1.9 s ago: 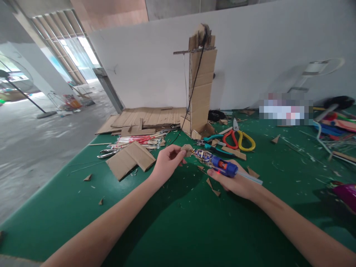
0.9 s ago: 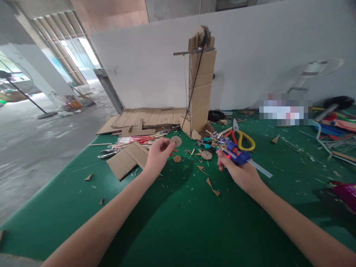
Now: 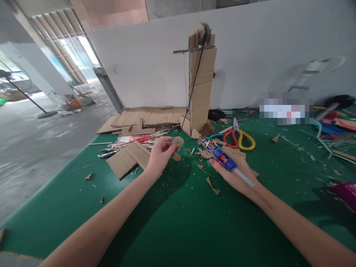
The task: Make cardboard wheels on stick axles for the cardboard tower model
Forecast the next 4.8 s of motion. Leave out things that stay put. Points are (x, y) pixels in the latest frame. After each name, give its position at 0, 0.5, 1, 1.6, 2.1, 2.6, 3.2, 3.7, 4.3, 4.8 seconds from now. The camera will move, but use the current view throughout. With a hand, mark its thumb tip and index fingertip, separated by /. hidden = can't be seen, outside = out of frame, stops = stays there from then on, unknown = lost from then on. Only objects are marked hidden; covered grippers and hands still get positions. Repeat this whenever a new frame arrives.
blue hot glue gun: (222, 156) (229, 151) (224, 154) (215, 159) (199, 153) (191, 149) (190, 149) (191, 149) (196, 149) (216, 147)
larger cardboard disc: (178, 142) (177, 142) (178, 150) (173, 142) (170, 141) (172, 140) (173, 140) (174, 139) (174, 139) (172, 138)
left hand: (178, 144)/(174, 141) (177, 145)/(172, 144) (172, 155)/(176, 154) (173, 147)/(168, 145) (165, 144)/(167, 143) (167, 153)/(174, 146) (178, 163)/(180, 150) (177, 161)/(178, 144) (177, 161)/(177, 143) (168, 148)/(172, 143)
right hand: (210, 161)/(214, 161) (214, 154)/(218, 159) (211, 158)/(215, 161) (205, 165)/(210, 173) (192, 160)/(201, 168) (184, 157)/(197, 164) (184, 158)/(195, 163) (185, 157)/(195, 164) (188, 157)/(201, 166) (205, 152)/(211, 157)

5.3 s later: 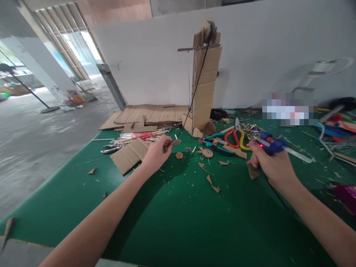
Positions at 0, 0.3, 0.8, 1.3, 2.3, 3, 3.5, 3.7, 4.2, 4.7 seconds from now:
blue hot glue gun: (268, 143) (265, 146) (203, 146) (195, 146) (194, 148) (197, 149) (201, 151) (204, 153) stops
left hand: (171, 147)/(172, 142) (171, 147)/(173, 144) (166, 145)/(170, 141) (167, 144)/(172, 146) (178, 157)/(181, 142) stops
right hand: (247, 144)/(252, 157) (243, 146)/(252, 163) (194, 152)/(203, 163) (187, 153)/(201, 163) (187, 154)/(200, 162) (189, 155)/(204, 163) (193, 159)/(205, 165) stops

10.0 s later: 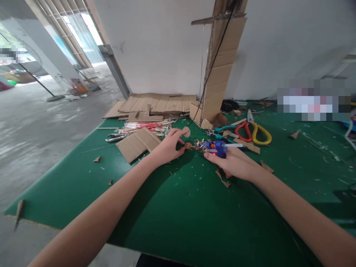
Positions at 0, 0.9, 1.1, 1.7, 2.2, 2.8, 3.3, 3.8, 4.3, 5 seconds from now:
blue hot glue gun: (215, 148) (210, 150) (209, 149) (207, 147) (207, 147) (212, 151) (215, 150) (217, 150) (217, 149) (215, 151)
right hand: (204, 153)/(218, 163) (203, 155)/(215, 163) (201, 154)/(212, 163) (198, 152)/(206, 159) (198, 152)/(208, 160) (203, 156)/(218, 164) stops

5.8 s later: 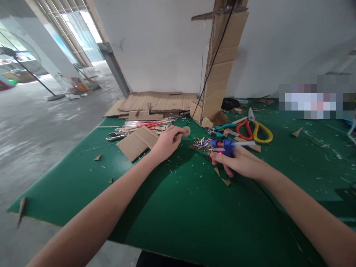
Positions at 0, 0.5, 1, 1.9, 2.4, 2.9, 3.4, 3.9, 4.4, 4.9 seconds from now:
blue hot glue gun: (222, 146) (219, 148) (271, 118) (261, 133) stops
larger cardboard disc: (186, 131) (187, 134) (184, 130) (191, 142) (192, 147) (192, 148) (191, 151) (190, 150) (193, 145) (191, 144)
left hand: (180, 135)/(185, 133) (180, 137)/(187, 134) (177, 134)/(181, 129) (182, 144)/(187, 143) (183, 149)/(190, 149) (180, 150)/(191, 148) (182, 153)/(191, 150) (182, 154)/(193, 149) (191, 152)/(194, 137) (192, 145)/(192, 143)
right hand: (211, 154)/(215, 163) (208, 158)/(214, 166) (258, 131)/(271, 126) (227, 139)/(225, 130) (198, 142)/(195, 144) (196, 143)/(192, 146) (194, 145)/(190, 148) (194, 145)/(190, 147) (198, 139)/(197, 143) (203, 133)/(196, 138)

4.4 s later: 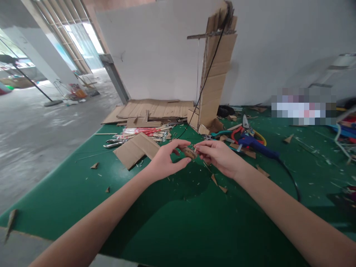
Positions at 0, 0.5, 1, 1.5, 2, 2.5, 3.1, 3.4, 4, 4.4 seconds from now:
left hand: (188, 159)/(191, 145) (189, 152)/(189, 150) (189, 152)/(187, 150) (189, 151)/(189, 151) (187, 151)/(187, 146) (189, 155)/(192, 151) (190, 152)/(190, 144) (187, 149)/(191, 145) (189, 152)/(192, 147) (188, 153)/(192, 147)
right hand: (195, 147)/(194, 150) (199, 141)/(193, 146) (193, 152)/(189, 151) (196, 154)/(188, 151) (199, 148)/(198, 142) (195, 158)/(193, 151) (194, 159)/(191, 150) (198, 158)/(191, 148) (198, 155)/(194, 159) (197, 156)/(194, 159)

